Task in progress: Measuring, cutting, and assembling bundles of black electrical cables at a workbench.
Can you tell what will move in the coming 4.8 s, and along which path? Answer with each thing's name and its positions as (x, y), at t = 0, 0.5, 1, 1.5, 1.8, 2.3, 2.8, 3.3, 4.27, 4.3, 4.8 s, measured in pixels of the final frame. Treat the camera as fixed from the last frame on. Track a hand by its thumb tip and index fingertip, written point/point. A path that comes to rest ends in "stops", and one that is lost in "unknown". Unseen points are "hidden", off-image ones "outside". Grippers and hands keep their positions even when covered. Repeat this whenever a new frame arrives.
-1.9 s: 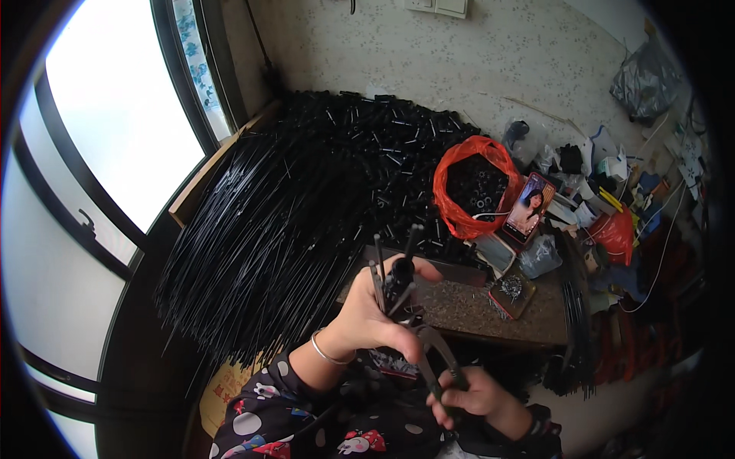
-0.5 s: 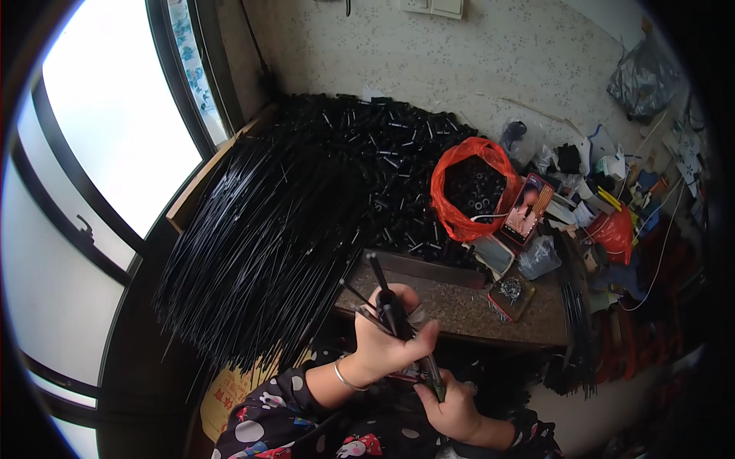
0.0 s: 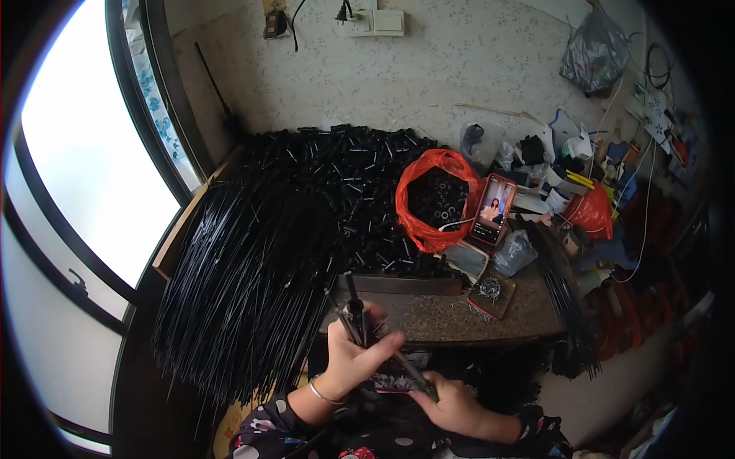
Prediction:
green-handled metal pincers: (410, 369) (424, 345) (411, 358) (404, 349) (401, 372) (407, 361) (412, 367) (407, 371) (504, 263) (510, 261) (490, 297)
bundle of thin black rods: (357, 321) (338, 316) (330, 321) (318, 320) (351, 326) (362, 319) (365, 319) (373, 318) (396, 326) (403, 327) (412, 341)
left hand: (392, 334)/(373, 313) (363, 352)/(364, 331) (350, 342)/(354, 319) (353, 332)/(348, 311) (387, 349)/(379, 320) (398, 371)/(380, 309) (407, 351)/(382, 318) (416, 333)/(396, 313) (429, 344)/(421, 318) (433, 345)/(425, 316) (449, 361)/(430, 313)
right hand: (414, 393)/(418, 378) (461, 374)/(465, 364) (462, 378)/(453, 368) (434, 376)/(441, 342) (413, 407)/(408, 387) (413, 399)/(415, 380) (417, 395)/(398, 374) (401, 393)/(402, 395) (489, 290)/(497, 283) (483, 293)/(491, 287) (433, 351)/(443, 336)

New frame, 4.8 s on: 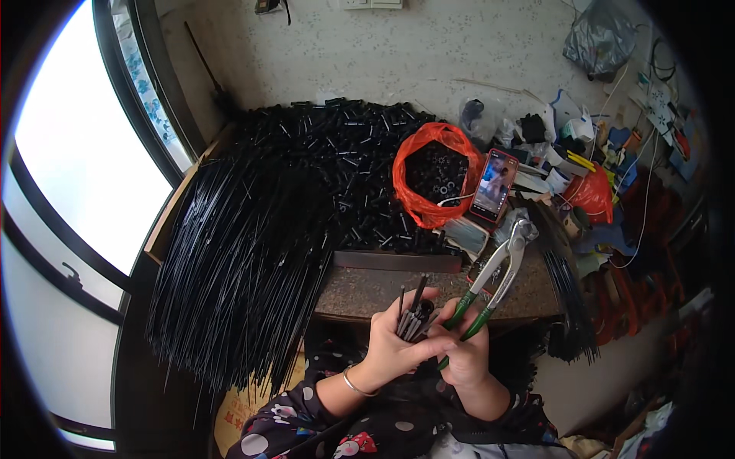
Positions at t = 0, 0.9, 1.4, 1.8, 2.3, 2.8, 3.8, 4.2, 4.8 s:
green-handled metal pincers: (496, 275) (447, 322) (428, 353) (438, 346) (432, 341) (453, 295) (460, 291) stops
bundle of thin black rods: (413, 321) (336, 289) (377, 303) (387, 304) (372, 300) (240, 299) (454, 328) (452, 306) (468, 284)
left hand: (453, 343)/(432, 291) (381, 332)/(377, 259) (419, 326)/(400, 304) (421, 321)/(401, 303) (415, 315)/(395, 289) (282, 315)/(280, 310) (442, 319)/(443, 311) (449, 284)/(446, 281) (419, 185)/(418, 185)
right hand: (436, 332)/(446, 316) (446, 358)/(439, 354) (443, 379)/(420, 363) (442, 364)/(440, 343) (432, 359)/(430, 336) (458, 315)/(475, 302) (474, 322)/(473, 310) (473, 305)/(471, 296) (486, 270)/(483, 262)

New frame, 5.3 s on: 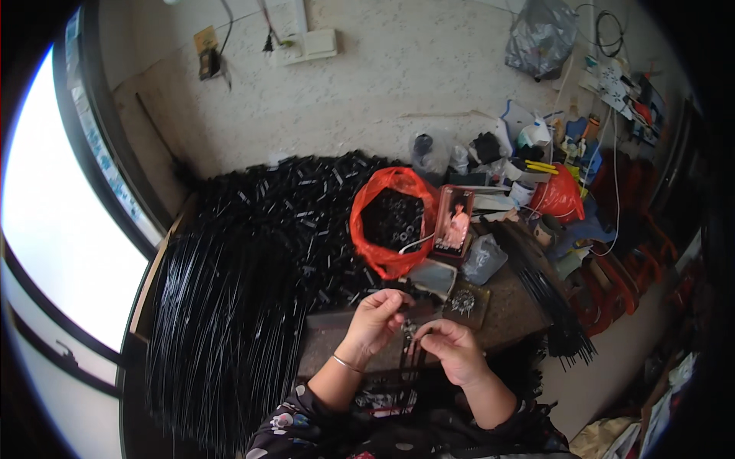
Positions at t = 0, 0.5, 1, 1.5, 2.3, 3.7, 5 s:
green-handled metal pincers: (433, 337) (433, 337) (433, 337) (433, 337) (433, 337) (402, 389) (396, 409)
bundle of thin black rods: (410, 356) (385, 402) (402, 389) (418, 376) (395, 407) (335, 380) (344, 386)
small black plastic ring cap: (402, 303) (393, 382) (407, 370) (420, 358) (397, 396) hidden (342, 378)
left hand: (396, 293)/(403, 293) (376, 386)/(384, 375) (391, 404)/(394, 394) (413, 368)/(405, 362) (388, 399)/(417, 390) (321, 350)/(354, 339) (383, 409)/(371, 363)
right hand: (427, 338)/(422, 333) (403, 389)/(405, 377) (413, 397)/(396, 377) (424, 365)/(421, 346) (403, 403)/(416, 360) (439, 412)/(449, 401) (428, 434)/(419, 433)

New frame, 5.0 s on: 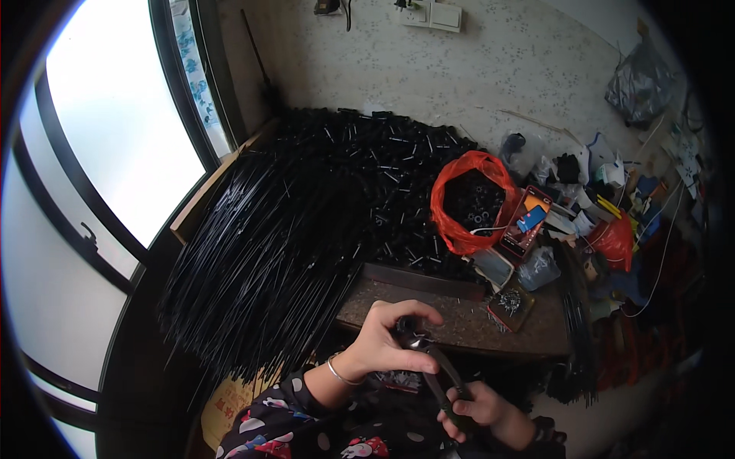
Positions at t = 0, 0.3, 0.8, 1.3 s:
green-handled metal pincers: (442, 374) (448, 354) (439, 373) (493, 295)
left hand: (438, 368)/(436, 319) (438, 361)/(433, 319) (449, 342)/(440, 326) (440, 328)/(436, 312)
right hand: (451, 412)/(440, 409) (463, 370)/(478, 344) (441, 404)/(428, 389) (492, 318)/(498, 317)

